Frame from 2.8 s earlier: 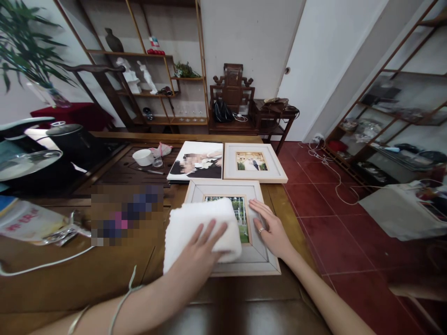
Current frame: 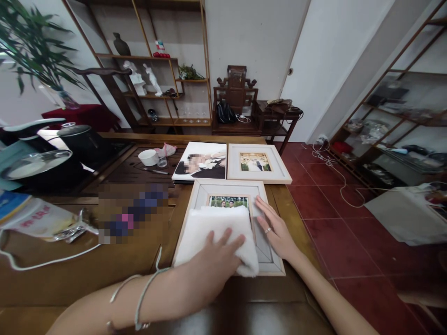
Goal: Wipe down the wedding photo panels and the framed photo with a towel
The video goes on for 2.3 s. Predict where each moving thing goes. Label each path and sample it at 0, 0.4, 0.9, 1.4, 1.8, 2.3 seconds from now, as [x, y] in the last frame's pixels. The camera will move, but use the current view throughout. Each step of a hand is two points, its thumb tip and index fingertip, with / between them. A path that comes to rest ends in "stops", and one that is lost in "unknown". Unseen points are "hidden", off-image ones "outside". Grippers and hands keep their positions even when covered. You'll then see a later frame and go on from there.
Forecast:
white folded towel: [217, 240] [232, 198] [197, 197] [187, 248] [199, 188] [194, 243]
left hand: [225, 274]/[243, 263] [226, 217]/[252, 211] [200, 213]/[219, 213] [183, 279]/[217, 272] [198, 205]/[218, 197] [190, 279]/[223, 257]
right hand: [259, 218]/[254, 202] [258, 219]/[250, 214] stops

